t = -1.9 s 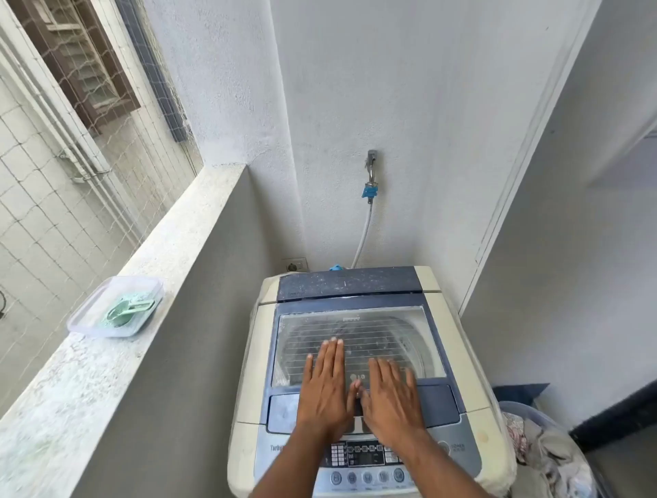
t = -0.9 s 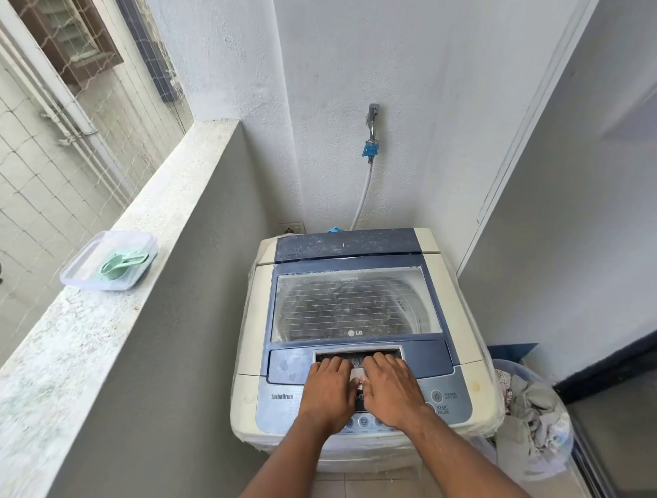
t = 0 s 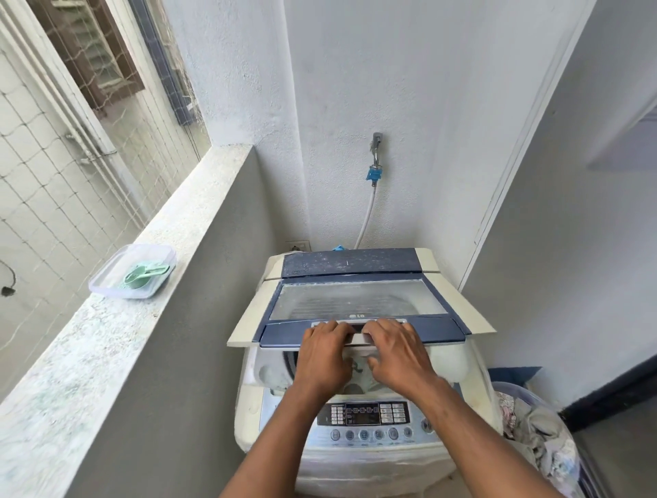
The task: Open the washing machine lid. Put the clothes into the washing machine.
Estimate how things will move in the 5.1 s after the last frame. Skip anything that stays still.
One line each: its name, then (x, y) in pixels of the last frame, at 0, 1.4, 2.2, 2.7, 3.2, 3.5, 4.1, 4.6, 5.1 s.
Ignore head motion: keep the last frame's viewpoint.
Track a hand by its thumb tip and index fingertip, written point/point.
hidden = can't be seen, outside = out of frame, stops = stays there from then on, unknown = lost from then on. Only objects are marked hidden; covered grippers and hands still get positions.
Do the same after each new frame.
washing machine lid with window: (359, 306) (349, 236) (350, 238) (348, 237) (341, 233) stops
left hand: (345, 359)/(353, 336) (337, 192)/(331, 171) (331, 185)/(329, 162) (330, 188)/(329, 162) (380, 217)/(371, 180) (453, 250)/(446, 214) (591, 366)/(576, 316) (656, 407)/(622, 359) (608, 419)/(578, 383)
right hand: (367, 361)/(369, 343) (356, 194)/(358, 166) (355, 183)/(357, 159) (359, 187)/(360, 161) (414, 217)/(419, 184) (502, 261)/(518, 235) (656, 368)/outside outside (646, 428)/(648, 402)

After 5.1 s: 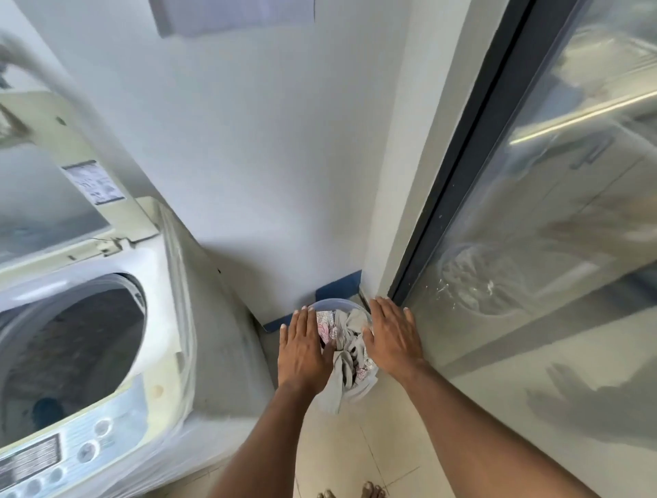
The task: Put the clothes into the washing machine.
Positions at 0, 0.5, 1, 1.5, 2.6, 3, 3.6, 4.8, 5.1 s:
light grey sheet: (344, 365) (344, 365) (334, 353) (330, 339) (310, 343) (297, 323) (294, 302) (309, 190) (316, 180)
left hand: (330, 334)/(310, 304) (329, 353)/(318, 339) (330, 366)/(328, 367) (333, 338)/(332, 336) (259, 215)/(286, 212) (218, 106)/(237, 96) (203, 209)/(205, 206) (266, 55)/(266, 77) (235, 15)/(249, 39)
right hand: (365, 327)/(372, 298) (350, 354)/(354, 335) (338, 365)/(333, 359) (343, 339)/(339, 334) (303, 258)/(303, 238) (284, 268)/(287, 252) (299, 90)/(274, 64) unknown

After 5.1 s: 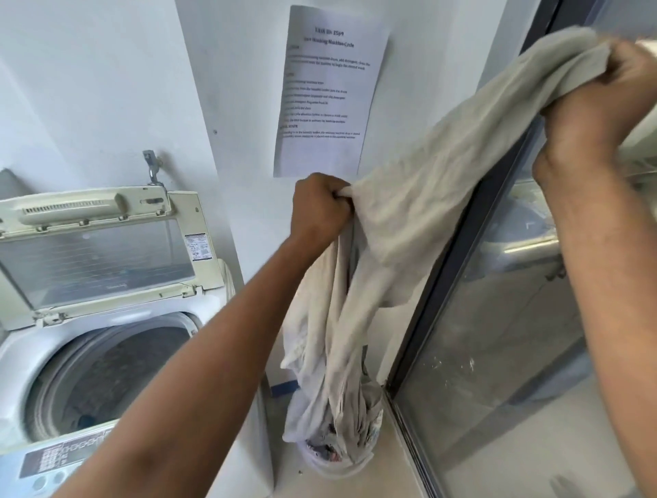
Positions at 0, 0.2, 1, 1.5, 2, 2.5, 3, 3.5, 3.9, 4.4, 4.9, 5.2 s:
light grey sheet: (354, 267) (352, 259) (333, 254) (324, 246) (343, 264) (340, 231) (357, 241) (362, 207) (340, 250) (328, 252) (330, 274) (342, 203)
left hand: (336, 204)/(339, 212) (315, 156)/(334, 147) (333, 59)/(329, 75) (300, 69)/(317, 62) (347, 54)/(368, 44) (308, 42)/(339, 18) (428, 44)/(449, 35) (391, 246)/(322, 157) (326, 192)/(335, 182) (339, 120)/(363, 85) (398, 133)/(418, 72) (372, 268)/(298, 188)
right hand: (572, 64)/(571, 71) (554, 90)/(559, 98) (457, 214)/(443, 234) (517, 248)/(507, 236) (340, 246)/(359, 211) (416, 233)/(410, 216) (335, 188)/(368, 162) (372, 109)/(366, 111) (428, 154)/(401, 178) (341, 200)/(421, 128) (364, 163)/(381, 160) (382, 119)/(390, 131)

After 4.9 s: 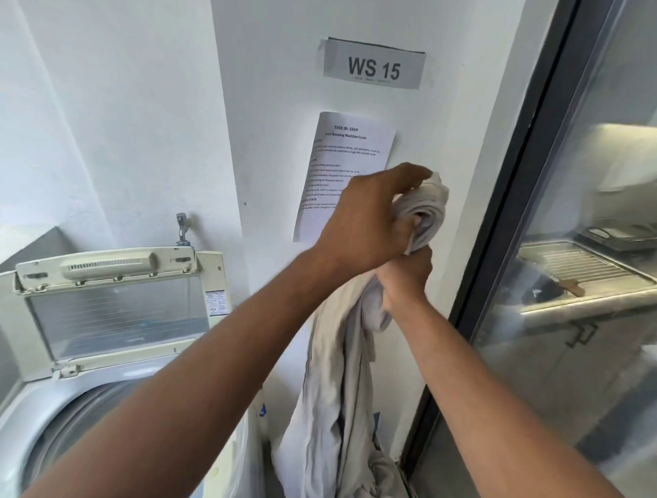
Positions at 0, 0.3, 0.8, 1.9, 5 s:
light grey sheet: (344, 339) (355, 271) (359, 278) (363, 275) hidden
left hand: (404, 219)/(419, 172) (384, 335)/(316, 256) (323, 257)/(330, 245) (367, 346)/(318, 280) unknown
right hand: (375, 237)/(391, 234) (390, 202)/(398, 210) (422, 244)/(409, 248) (406, 240)/(415, 235) unknown

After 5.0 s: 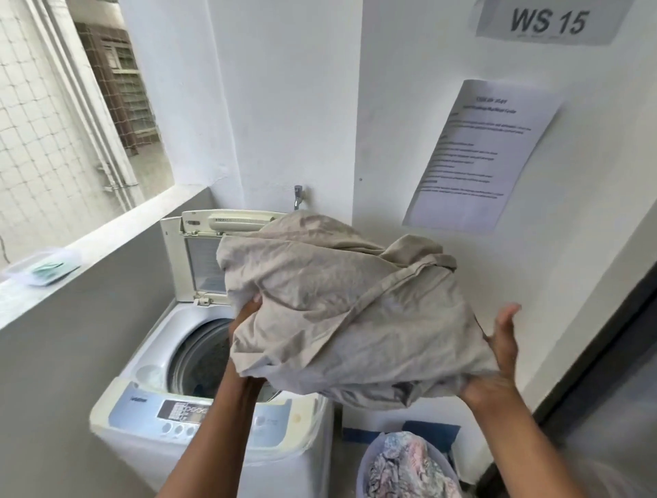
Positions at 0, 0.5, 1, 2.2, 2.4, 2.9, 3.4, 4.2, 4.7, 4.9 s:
light grey sheet: hidden hidden (224, 341) (240, 408) (245, 398) stops
floral print sheet: (409, 470) (409, 470) (409, 470) (409, 470) (409, 470) (409, 470) (409, 470) (409, 470) (409, 470) (427, 467)

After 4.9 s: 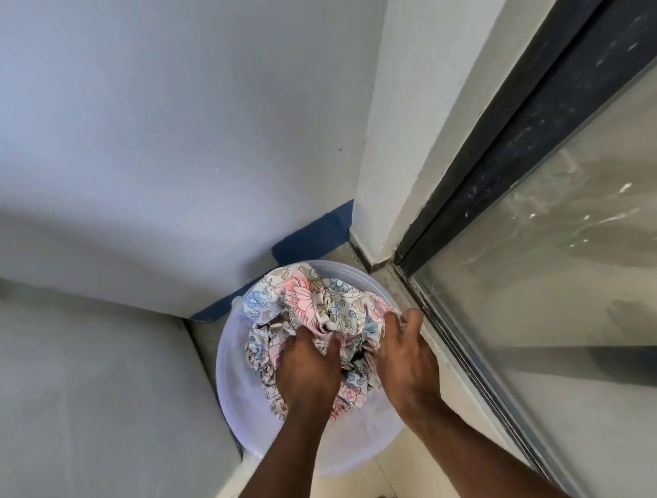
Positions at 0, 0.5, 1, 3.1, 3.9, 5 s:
floral print sheet: (323, 329) (311, 342) hidden hidden hidden hidden
left hand: (339, 332)/(315, 335) (266, 363)/(280, 364) unknown
right hand: (383, 368)/(389, 329) (417, 360)/(414, 355) outside/(354, 440) unknown

